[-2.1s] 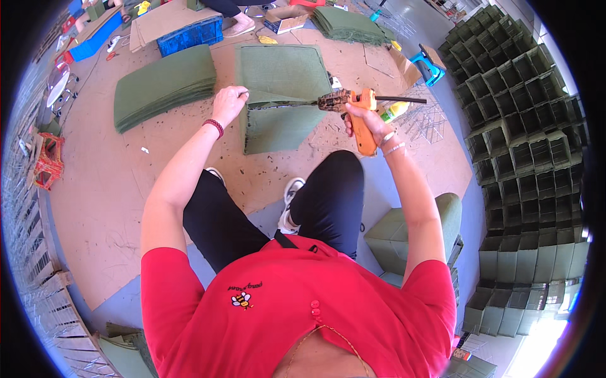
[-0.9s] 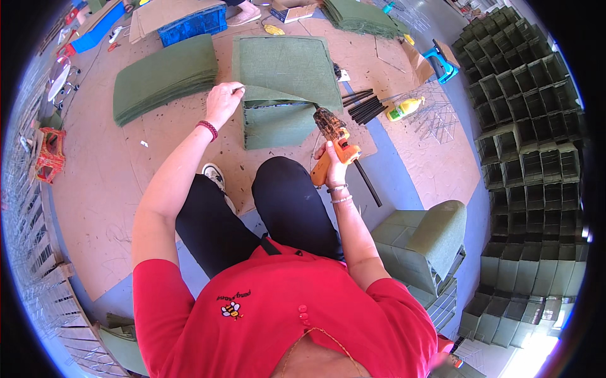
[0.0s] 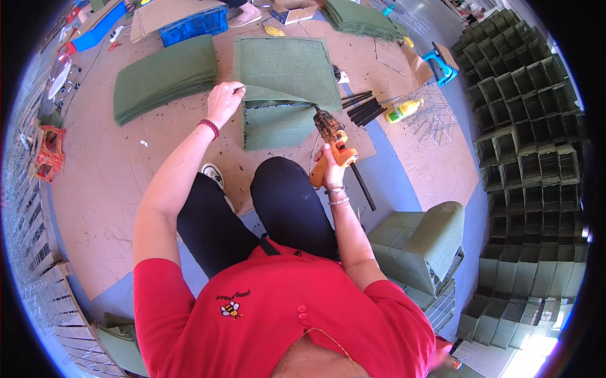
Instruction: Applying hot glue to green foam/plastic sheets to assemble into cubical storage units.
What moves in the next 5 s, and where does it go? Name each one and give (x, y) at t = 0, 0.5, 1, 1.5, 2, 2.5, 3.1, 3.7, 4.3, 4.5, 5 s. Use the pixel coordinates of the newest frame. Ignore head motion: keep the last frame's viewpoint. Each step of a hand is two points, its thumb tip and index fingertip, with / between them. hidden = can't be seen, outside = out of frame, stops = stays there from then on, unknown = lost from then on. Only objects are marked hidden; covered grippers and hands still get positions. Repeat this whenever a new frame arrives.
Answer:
orange hot glue gun: (335, 145) (337, 146) (347, 146) (357, 142) (358, 140) (355, 141) (350, 142) (345, 142) stops

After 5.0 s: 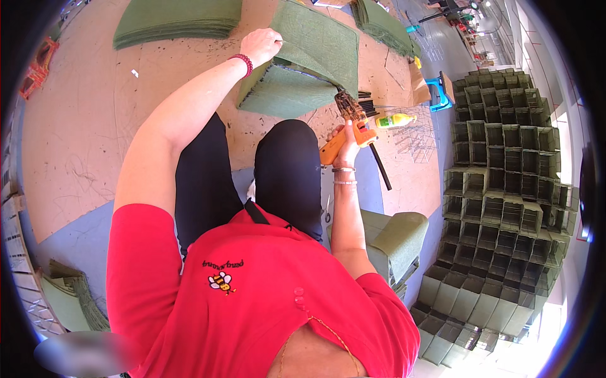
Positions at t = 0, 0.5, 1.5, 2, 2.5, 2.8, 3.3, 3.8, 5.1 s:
orange hot glue gun: (355, 128) (350, 127) (335, 121) (353, 160) (338, 162) (328, 162) (322, 163) (330, 156) (330, 156)
left hand: (279, 42)/(279, 42) (280, 43)/(280, 43) (278, 43)/(278, 43) (269, 56)/(274, 54) (252, 69)/(266, 63) (240, 74)/(257, 68) (247, 47)/(245, 47) (259, 44)/(259, 48) (260, 68)/(260, 62)
right hand: (351, 121)/(342, 129) (345, 119)/(337, 128) (325, 121)/(326, 125) (353, 158)/(342, 153) (340, 160)/(331, 155) (331, 159)/(323, 154) (330, 160)/(322, 168) (363, 109)/(346, 111) (339, 101)/(338, 101)

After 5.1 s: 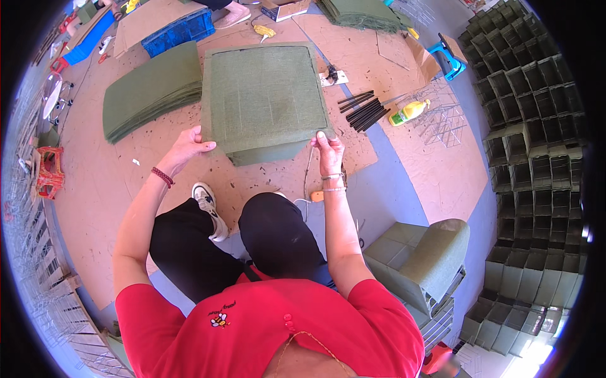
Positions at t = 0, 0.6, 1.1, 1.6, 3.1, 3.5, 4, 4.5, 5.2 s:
left hand: (215, 143)/(215, 135) (214, 144)/(214, 139) (211, 149)/(205, 151) (204, 139)/(207, 136) (212, 122)/(217, 127) stops
right hand: (319, 134)/(318, 133) (301, 136)/(300, 138) (304, 135)/(303, 137) (296, 137)/(296, 141) (261, 138)/(259, 143) (246, 141)/(244, 146) (259, 137)/(257, 148) (242, 139)/(241, 146) (228, 146)/(226, 151)

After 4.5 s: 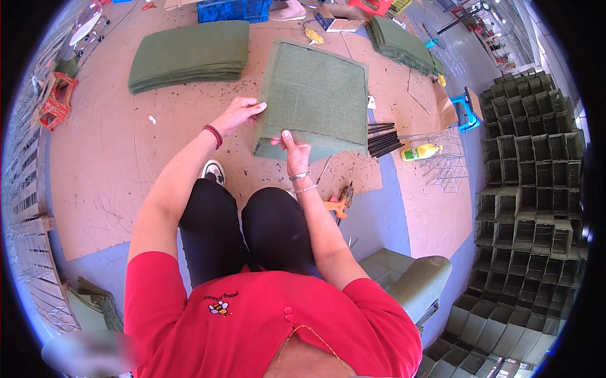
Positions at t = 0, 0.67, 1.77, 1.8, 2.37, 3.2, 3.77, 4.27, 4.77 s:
orange hot glue gun: (340, 204) (340, 204) (340, 204) (340, 204) (340, 204) (340, 204) (340, 204) (332, 205) (327, 204)
green fabric cube with top sheet: (313, 101) (313, 100) (316, 105) (318, 106) (313, 104) (317, 103) (304, 80) (312, 80) (304, 84)
left hand: (263, 105)/(266, 111) (263, 106)/(265, 113) (262, 104)/(263, 110) (262, 103)/(262, 110) (261, 103)/(262, 110) (262, 102)/(265, 108) (288, 115)/(290, 119) (302, 120)/(301, 127) (299, 127)/(301, 134)
right hand: (283, 131)/(280, 137) (268, 133)/(263, 137) (322, 140)/(319, 145) (323, 139)/(320, 145) (336, 141)/(333, 146) (359, 148)/(355, 145) (359, 115)/(358, 109) (318, 207)/(323, 210) (329, 209)/(329, 207)

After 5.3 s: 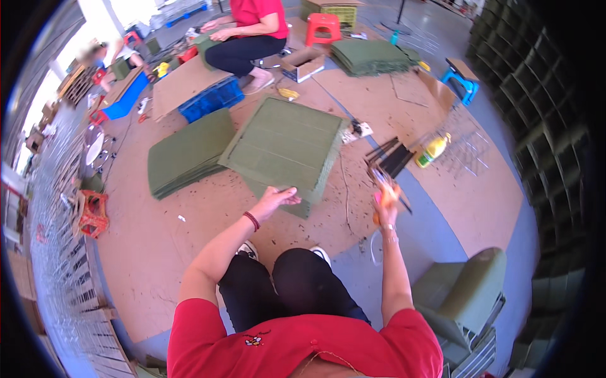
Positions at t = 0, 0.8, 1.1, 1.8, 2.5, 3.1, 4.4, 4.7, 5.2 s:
orange hot glue gun: (386, 189) (368, 164) (361, 180) (363, 206) (361, 171) (362, 180) (358, 216) (387, 243) (386, 251)
green fabric cube with top sheet: (286, 151) (288, 155) (288, 156) (290, 158) (288, 154) (289, 156) (292, 155) (292, 155) (304, 153)
left hand: (296, 189)/(300, 194) (299, 189)/(301, 193) (299, 188)/(301, 190) (299, 186)/(301, 190) (298, 189)/(301, 192) (301, 184)/(303, 189) (245, 157)/(245, 157) (305, 148)/(308, 146) (332, 157)/(341, 157)
right hand: (375, 203)/(389, 194) (366, 180)/(380, 173) (362, 197)/(376, 188) (361, 221)/(372, 213) (361, 187)/(372, 182) (361, 198)/(374, 189) (342, 221)/(345, 216) (368, 245)/(372, 244) (368, 255)/(371, 254)

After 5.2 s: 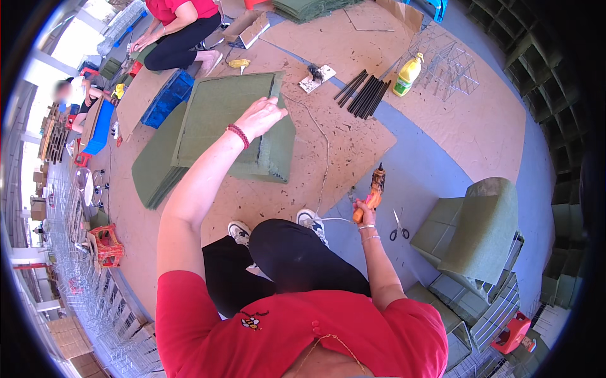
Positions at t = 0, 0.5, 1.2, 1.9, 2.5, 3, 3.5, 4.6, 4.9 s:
orange hot glue gun: (373, 195) (360, 195) (301, 163) (347, 159) (368, 191) (367, 190) (367, 192) (305, 156) (308, 149)
green fabric cube with top sheet: (235, 126) (240, 127) (232, 126) (227, 144) (227, 144) (227, 144) (227, 144) (224, 148) (228, 143)
left hand: (271, 116)/(282, 113) (302, 135)/(307, 134) (176, 146)/(182, 147) (199, 130)/(196, 119) (259, 96)/(266, 93) (255, 111)/(267, 103) (273, 95)/(277, 94) (179, 216)/(179, 209) (180, 205)/(176, 199)
right hand: (358, 202)/(363, 200) (346, 202)/(349, 199) (287, 171)/(287, 169) (332, 169)/(335, 166) (353, 201)/(356, 197) (353, 201)/(356, 197) (353, 204)/(355, 200) (293, 169)/(294, 164) (292, 158)/(293, 155)

